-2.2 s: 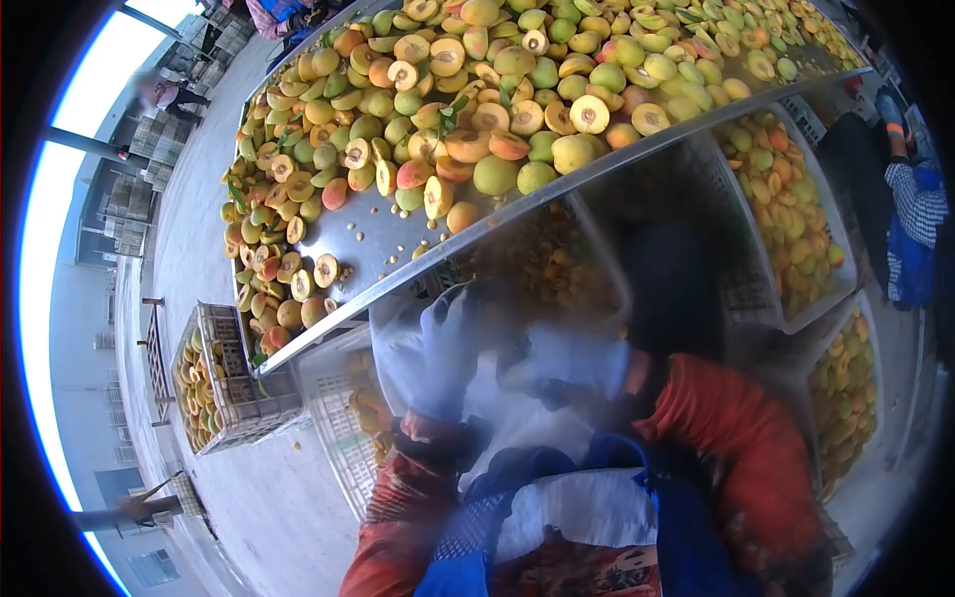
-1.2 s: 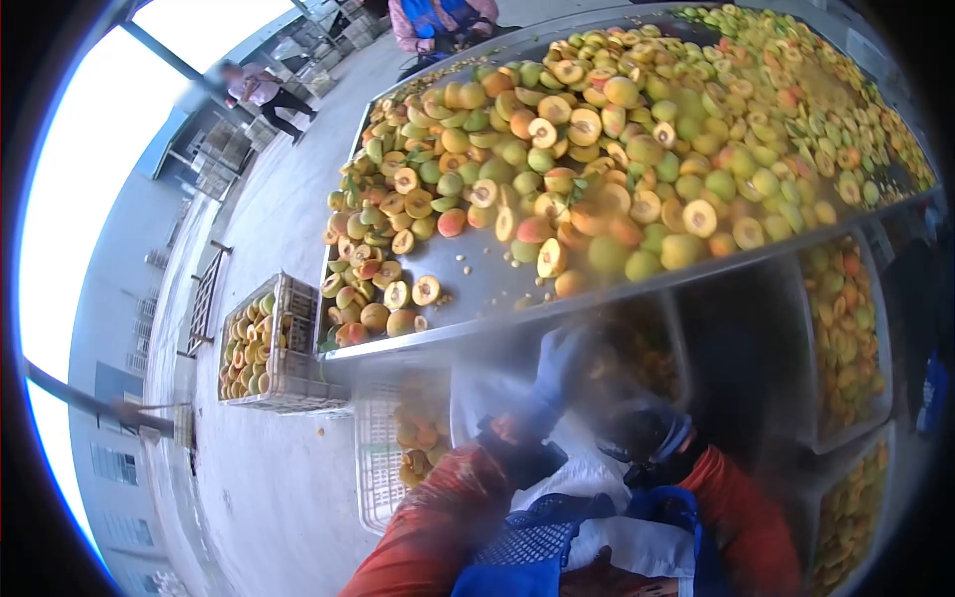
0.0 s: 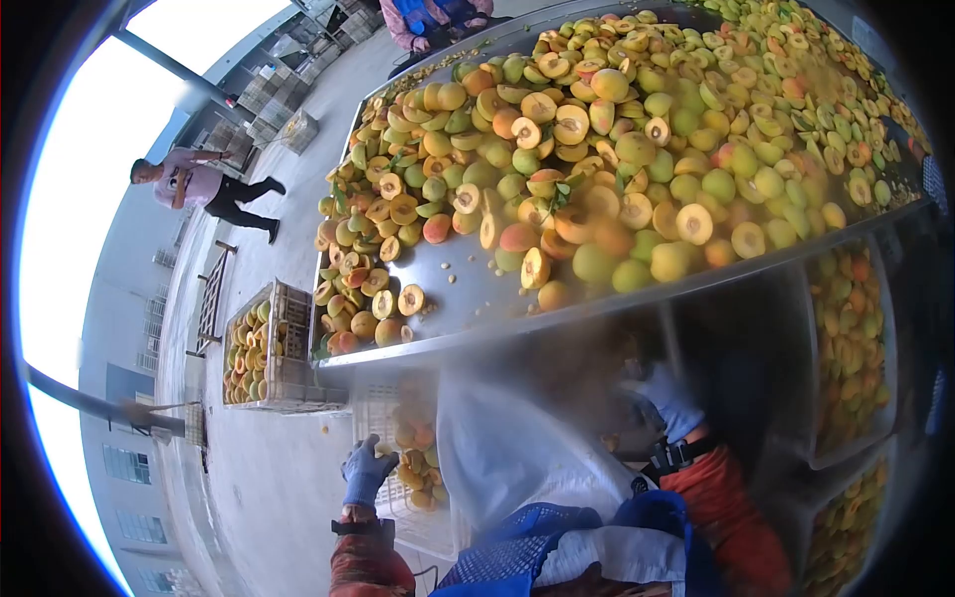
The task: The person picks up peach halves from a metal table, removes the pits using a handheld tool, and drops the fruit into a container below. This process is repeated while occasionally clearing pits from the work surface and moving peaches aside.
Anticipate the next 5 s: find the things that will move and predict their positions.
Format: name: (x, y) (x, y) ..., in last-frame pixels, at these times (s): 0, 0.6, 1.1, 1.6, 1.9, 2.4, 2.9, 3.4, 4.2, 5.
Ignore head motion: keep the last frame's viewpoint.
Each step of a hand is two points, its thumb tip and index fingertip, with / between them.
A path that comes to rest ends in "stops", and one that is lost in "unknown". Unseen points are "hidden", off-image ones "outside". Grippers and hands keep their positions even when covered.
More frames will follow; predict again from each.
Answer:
metal pitting tool: (633, 363) (596, 375) (562, 384) (555, 411) (556, 416) (556, 425) (557, 436) (564, 432) (611, 380) (580, 377)
yellow peach half with pale cut face: (534, 269) (531, 318) (526, 365) (523, 389) (529, 390) (529, 396) (553, 395) (569, 387) (391, 402) hidden
orange peach half: (554, 296) (554, 296) (554, 296) (554, 296) (554, 296) (554, 296) (554, 296) (554, 296) (554, 296) (516, 333)
left hand: (381, 441)/(376, 430) (552, 275)/(538, 253) (506, 353)/(521, 341) (510, 384)/(520, 369) (515, 385)/(526, 370) (516, 392)/(525, 371) (547, 378)/(550, 359) (572, 377)/(583, 359) (407, 388)/(399, 368) (525, 329)/(530, 302)
right hand: (618, 382)/(619, 384) (605, 391)/(610, 355) (570, 411)/(578, 379) (549, 426)/(558, 405) (555, 431)/(562, 417) (544, 441)/(557, 428) (546, 464)/(556, 463) (561, 456)/(568, 462) (612, 397)/(622, 390) (587, 395)/(599, 376)

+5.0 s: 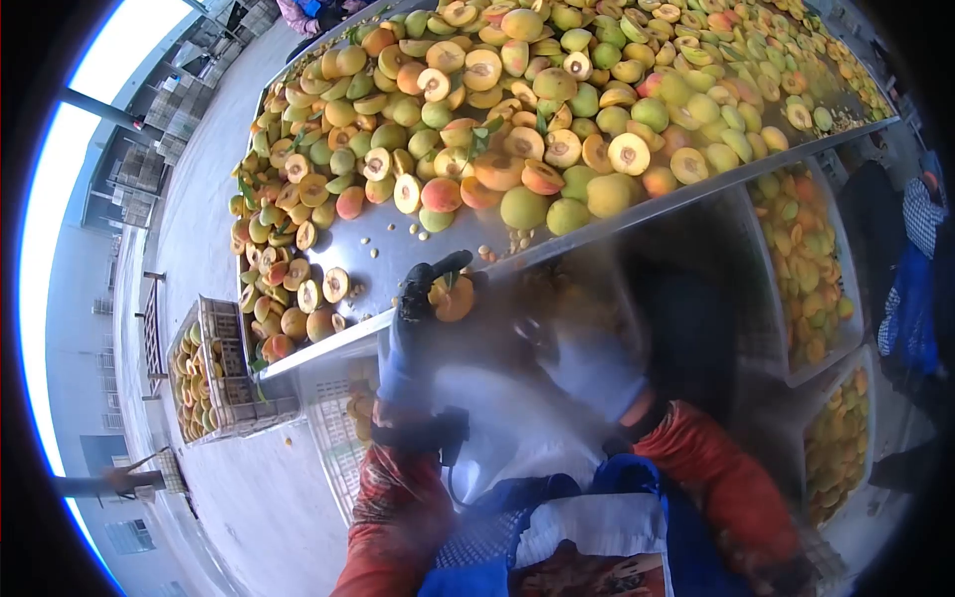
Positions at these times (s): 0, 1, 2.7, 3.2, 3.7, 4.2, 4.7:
metal pitting tool: (533, 333) (529, 358) hidden hidden hidden (554, 324) (516, 330)
orange peach half: (452, 297) (483, 343) (509, 352) hidden hidden hidden hidden
red-blushed peach half: (440, 196) (440, 196) (440, 196) (440, 196) (440, 196) (445, 187) (446, 295)
left hand: (462, 290)/(461, 259) (472, 338)/(477, 311) (488, 330)/(493, 317) (522, 351)/(524, 335) (375, 340)/(399, 329) (448, 210)/(440, 168) (438, 292)/(443, 263)
right hand: (545, 351)/(554, 328) (519, 377)/(526, 358) (512, 397)/(512, 377) (525, 444)/(528, 447) (568, 375)/(558, 365) (559, 339)/(570, 323) (525, 352)/(531, 332)

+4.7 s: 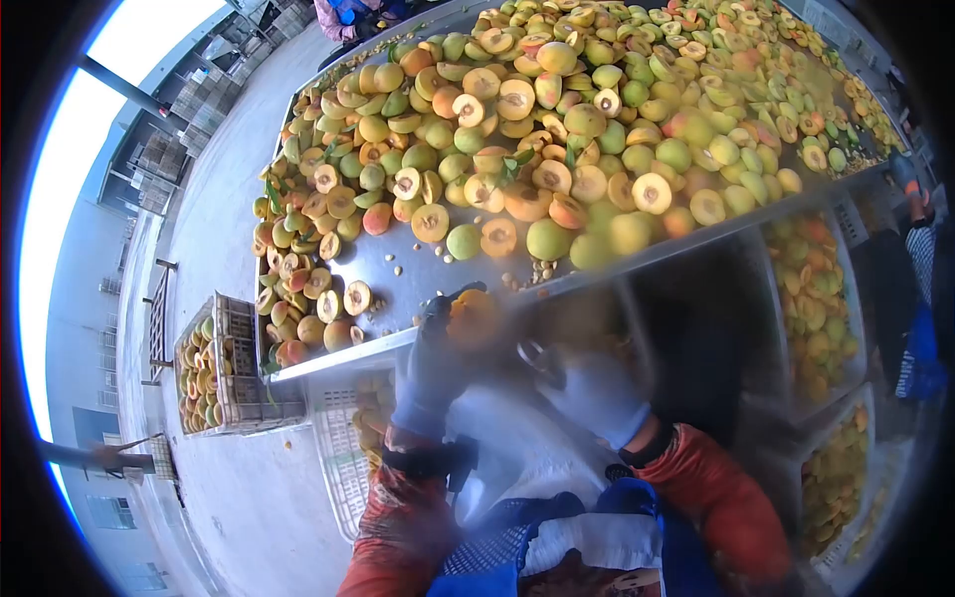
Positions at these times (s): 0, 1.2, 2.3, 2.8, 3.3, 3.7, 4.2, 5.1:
metal pitting tool: (536, 357) (560, 358) (557, 384) hidden hidden hidden hidden hidden
red-blushed peach half: (472, 319) (526, 390) (516, 378) (538, 384) hidden hidden hidden hidden
left hand: (466, 316)/(471, 288) (523, 385)/(524, 360) (530, 381)/(497, 354) (522, 368)/(517, 344) (521, 358)/(514, 334) (520, 355)/(519, 329) (510, 359)/(509, 338) (514, 368)/(516, 350)
right hand: (542, 378)/(549, 360) (544, 393)/(550, 382) (548, 401)/(556, 382) (539, 419)/(557, 407) (527, 443)/(526, 438) (541, 444)/(530, 437) (521, 445)/(519, 435) (505, 485)/(509, 489)

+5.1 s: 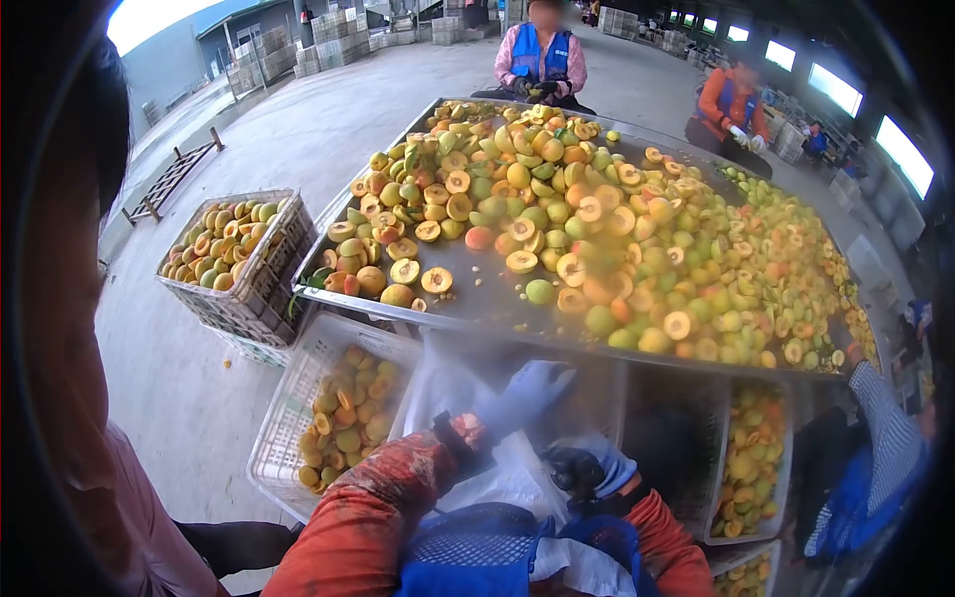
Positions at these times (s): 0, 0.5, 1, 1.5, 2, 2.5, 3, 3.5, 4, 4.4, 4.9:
metal pitting tool: hidden hidden hidden hidden hidden (584, 408) (571, 414) (508, 376) (503, 377) (512, 393) (539, 356)
peach half with dark pit: (436, 281) (436, 281) (436, 281) (436, 281) (436, 281) (436, 281) (435, 288) (469, 341) (479, 359) (496, 366) (516, 374)
left hand: (570, 376)/(569, 369) (564, 386)/(573, 374) (570, 378)/(566, 366) (567, 380)/(565, 366) (572, 373)/(572, 349) (378, 332)/(372, 324) (434, 290)/(431, 274) (447, 325)/(466, 315) (462, 342)/(480, 340) (485, 365)/(485, 354) (504, 380)/(507, 351)
right hand: (552, 443)/(551, 449) (551, 445)/(545, 450) (541, 430)/(551, 410) (541, 443)/(538, 440) (569, 439)/(552, 437) (575, 426)/(589, 409) (559, 427)/(570, 418) (513, 389)/(525, 382) (500, 393)/(507, 383) (503, 410)/(512, 393) (521, 390)/(520, 375)

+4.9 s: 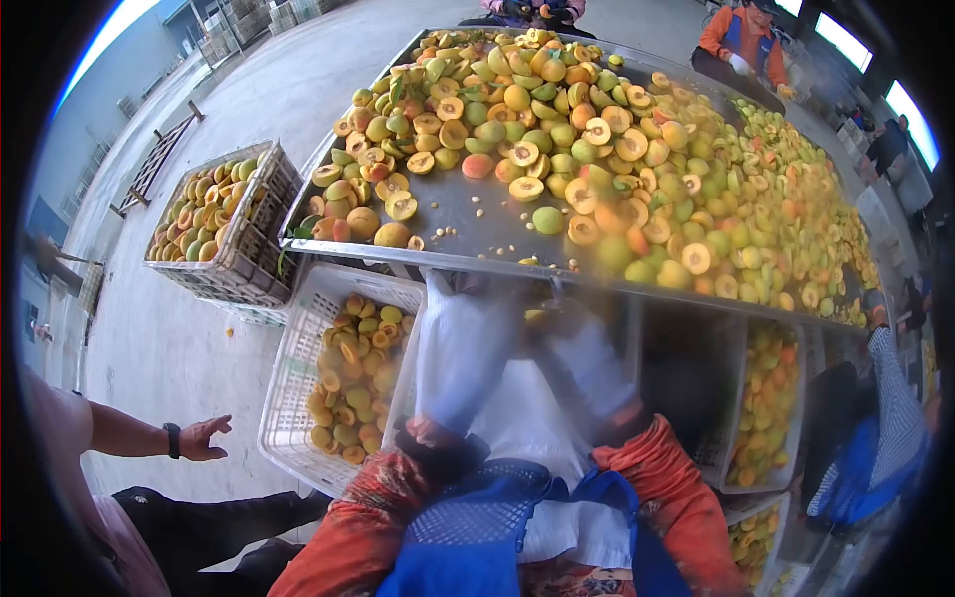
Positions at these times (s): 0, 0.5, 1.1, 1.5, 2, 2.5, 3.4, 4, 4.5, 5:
metal pitting tool: (554, 296) (534, 343) (522, 356) (549, 349) (579, 341) (606, 333) (557, 319) (577, 328) (598, 329) (621, 330)
peach half with dark pit: (528, 316) (511, 308) (541, 318) (558, 324) (577, 330) (462, 287) hidden hidden hidden hidden
golden-orange peach half: (392, 236) (392, 236) (392, 236) (392, 236) (392, 236) (392, 236) (439, 226) (552, 303) (546, 308) (532, 287)
left hand: (515, 324)/(517, 291) (522, 327)/(522, 309) (499, 316)/(504, 298) (516, 316)/(520, 302) (579, 315)/(583, 302) (446, 270)/(452, 266) (449, 217)/(450, 200) (554, 301)/(555, 267) (560, 301)/(562, 284) (545, 285)/(537, 263)
right hand: (535, 334)/(533, 318) (527, 354)/(543, 341) (514, 364)/(525, 348) (515, 390)/(512, 389) (573, 374)/(562, 378) (597, 339)/(592, 336) (560, 340)/(564, 327) (562, 340)/(577, 327) (574, 383)/(567, 373) (614, 368)/(602, 364)

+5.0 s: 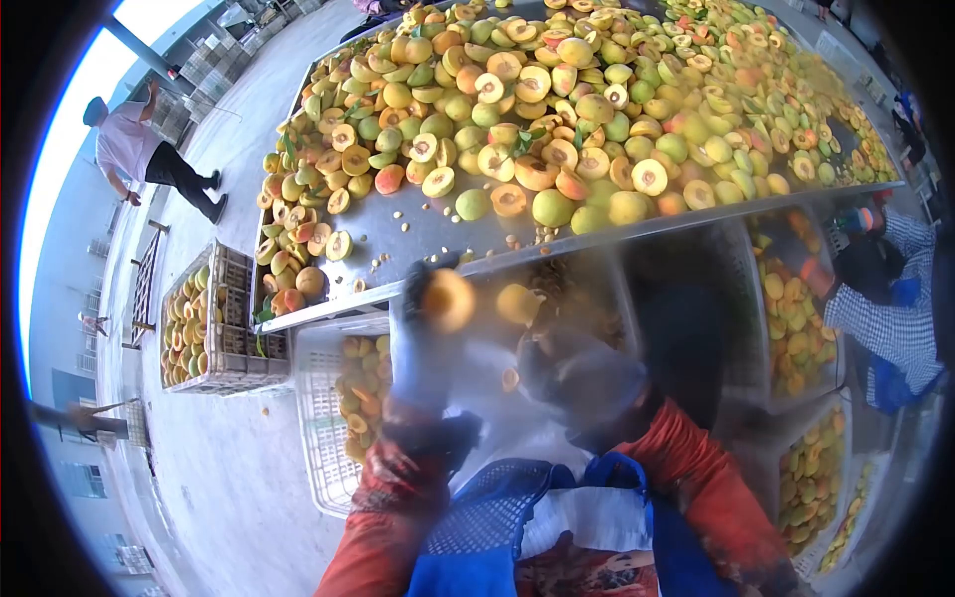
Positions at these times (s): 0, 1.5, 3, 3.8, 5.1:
metal pitting tool: (537, 325) hidden (579, 297) hidden hidden
green peach half: (473, 204) (491, 301) hidden hidden hidden
orange-fleshed peach half: (509, 200) (509, 200) (515, 197) (502, 303) (537, 332)
left hand: (452, 297)/(442, 273) (481, 282)/(492, 266) (523, 206)/(508, 184) (486, 295)/(490, 277) (535, 303)/(537, 292)
right hand: (538, 375)/(528, 370) (516, 348)/(521, 328) (576, 325)/(582, 302) (529, 340)/(539, 318) (533, 383)/(538, 378)

